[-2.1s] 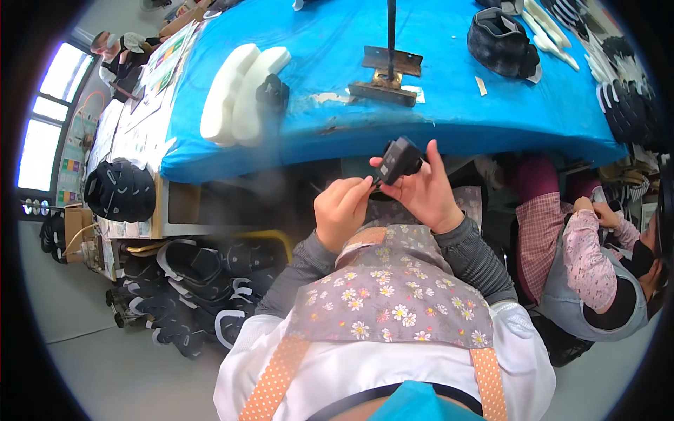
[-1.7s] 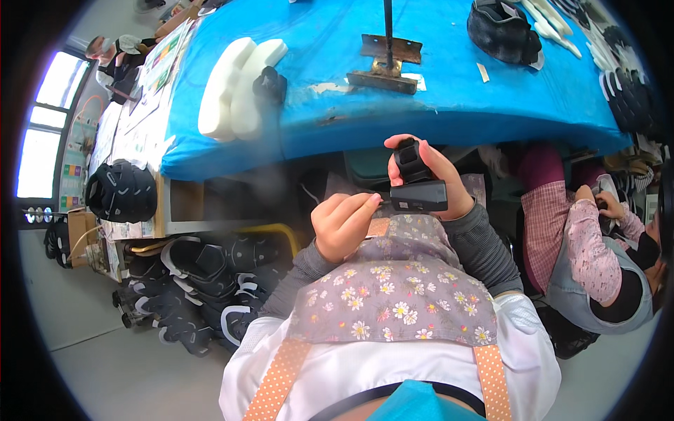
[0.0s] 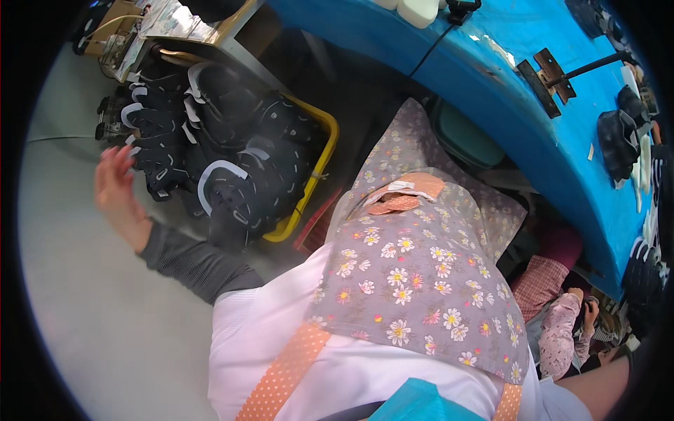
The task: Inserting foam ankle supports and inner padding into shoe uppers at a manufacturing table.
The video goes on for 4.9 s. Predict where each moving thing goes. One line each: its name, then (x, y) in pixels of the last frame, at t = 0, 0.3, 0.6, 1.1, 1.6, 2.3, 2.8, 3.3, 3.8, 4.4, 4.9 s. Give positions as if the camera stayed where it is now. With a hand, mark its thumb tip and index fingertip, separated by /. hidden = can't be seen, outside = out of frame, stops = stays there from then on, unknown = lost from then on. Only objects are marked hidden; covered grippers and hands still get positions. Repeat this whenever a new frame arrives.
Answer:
stack of white foam pads: (411, 8) (411, 8) (411, 8) (411, 8) (411, 8) (411, 8) (411, 8) (411, 8) (411, 8) outside outside
black camera with strap: hidden hidden hidden (584, 182) (504, 175) (492, 146) (508, 114) (502, 131) (526, 141) (574, 141) (594, 134)
left hand: (111, 148)/(117, 142) (166, 420)/outside (159, 407)/outside (471, 111)/(475, 92) (486, 174)/(501, 154) (490, 144)/(486, 133) (488, 87)/(490, 98) (490, 105)/(491, 110) (476, 80)/(479, 77) outside outside

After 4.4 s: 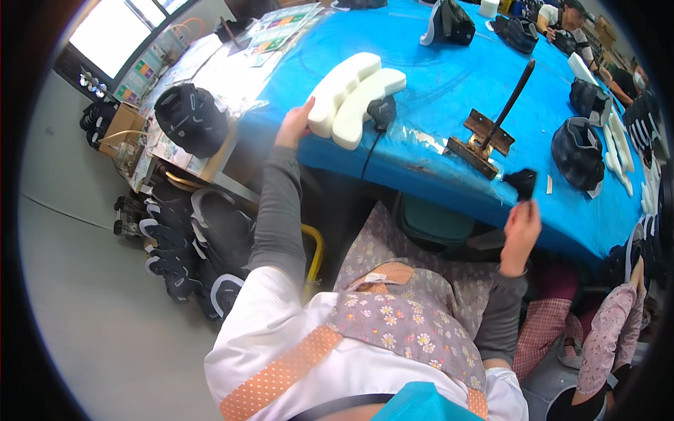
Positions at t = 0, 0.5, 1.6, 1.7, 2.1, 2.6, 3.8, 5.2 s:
stack of white foam pads: (353, 97) (361, 101) (351, 80) (351, 80) (356, 92) (359, 86) (347, 88) (347, 88)
black camera with strap: (521, 183) (550, 157) (541, 157) stops
left hand: (311, 94)/(310, 105) (306, 105)/(320, 110) (317, 111)/(329, 101) (317, 111)/(330, 100) (316, 110)/(326, 98) (318, 104)/(336, 90) (364, 183)/(374, 182) (427, 226)/(434, 224)
right hand: (524, 197)/(519, 197) (544, 169)/(556, 167) (356, 108)/(339, 94) (353, 103)/(336, 90) (360, 81)/(334, 71) (387, 118)/(371, 106) (612, 125)/(528, 151) (540, 172)/(538, 187)

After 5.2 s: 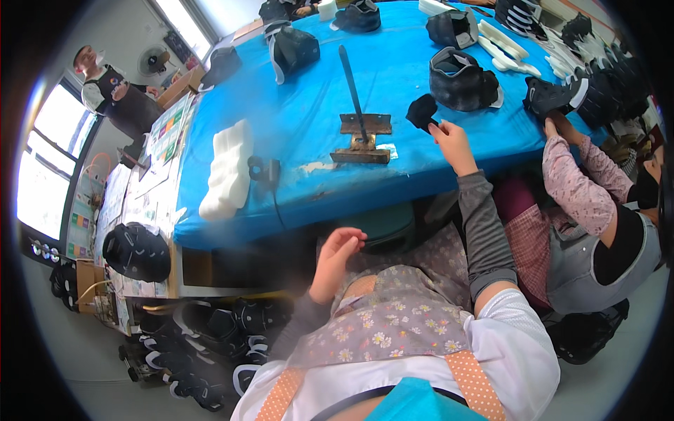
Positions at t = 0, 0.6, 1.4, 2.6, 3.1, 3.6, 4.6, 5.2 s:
black camera with strap: (422, 112) (384, 189) (388, 189) (400, 209) hidden hidden (412, 242) (411, 251)
left hand: (353, 237)/(359, 230) (385, 205)/(388, 200) (386, 212)/(392, 218) (395, 220)/(400, 216) (427, 223)/(416, 235) (388, 217)/(347, 181) (405, 214)/(399, 199) (396, 211)/(386, 213)
right hand: (430, 124)/(437, 136) (396, 195)/(404, 199) (395, 188)/(381, 164) (396, 117)/(379, 111) (318, 188)/(314, 185) (416, 88)/(410, 88) (397, 108)/(386, 115) (389, 116)/(379, 122)

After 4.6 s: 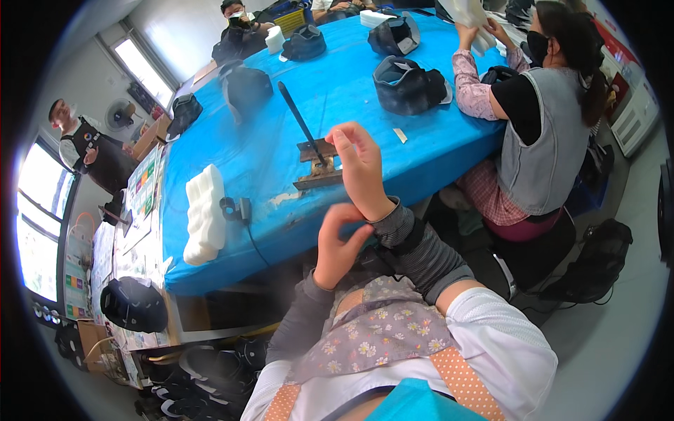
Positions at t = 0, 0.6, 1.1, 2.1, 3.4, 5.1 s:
black camera with strap: (236, 209) (236, 209) (236, 209) (236, 209) (236, 209) (294, 234)
left hand: (370, 226)/(361, 213) (362, 225)/(353, 229) (320, 224)/(331, 230) (398, 270)/(377, 220) (301, 245)/(303, 209) (299, 241)/(295, 214)
right hand: (339, 130)/(332, 138) (336, 138)/(327, 147) (309, 173)/(312, 177) (361, 119)/(355, 134) (340, 160)/(338, 177) (332, 212)/(325, 209)

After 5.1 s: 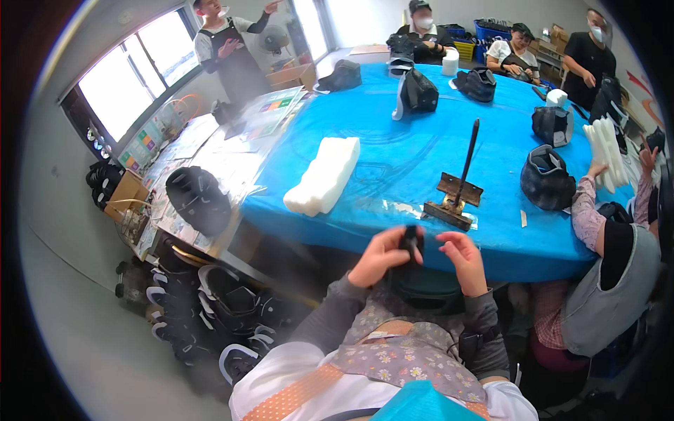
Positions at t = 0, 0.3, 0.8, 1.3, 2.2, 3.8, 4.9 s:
black camera with strap: (411, 244) (419, 279) (412, 308) (404, 332) (378, 328) hidden (374, 294)
left hand: (407, 252)/(416, 228) (409, 289)/(423, 280) (413, 302)/(433, 300) (394, 289)/(435, 285) (455, 268)/(464, 310) (438, 207)/(437, 224) (417, 185)/(417, 201)
right hand: (442, 245)/(437, 240) (419, 278)/(411, 270) (413, 281)/(414, 284) (390, 300)/(390, 306) (366, 301)/(361, 303) (372, 278)/(370, 284) (382, 274)/(375, 276)

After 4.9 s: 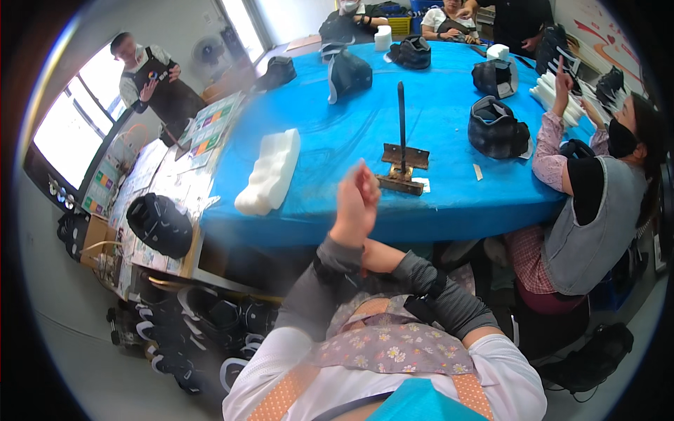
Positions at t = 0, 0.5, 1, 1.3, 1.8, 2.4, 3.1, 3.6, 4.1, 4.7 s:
black camera with strap: (342, 276) (359, 245) (358, 240) (360, 242) (362, 255) hidden hidden hidden hidden hidden
left hand: (360, 159)/(363, 174) (356, 132)/(364, 150) (364, 138)/(369, 154) (357, 137)/(364, 149) (368, 142)/(375, 157) (405, 178)/(405, 192) (371, 184)/(372, 196) (283, 179)/(277, 175) (287, 193)/(255, 181) (290, 200)/(270, 186)
right hand: (346, 254)/(340, 258) (346, 249)/(347, 248) (351, 240)/(355, 251) (353, 250)/(358, 256) (378, 218)/(381, 232) (389, 215)/(394, 216) (404, 227)/(406, 225) (567, 201)/(515, 222) (581, 194)/(533, 201) (578, 205)/(528, 215)

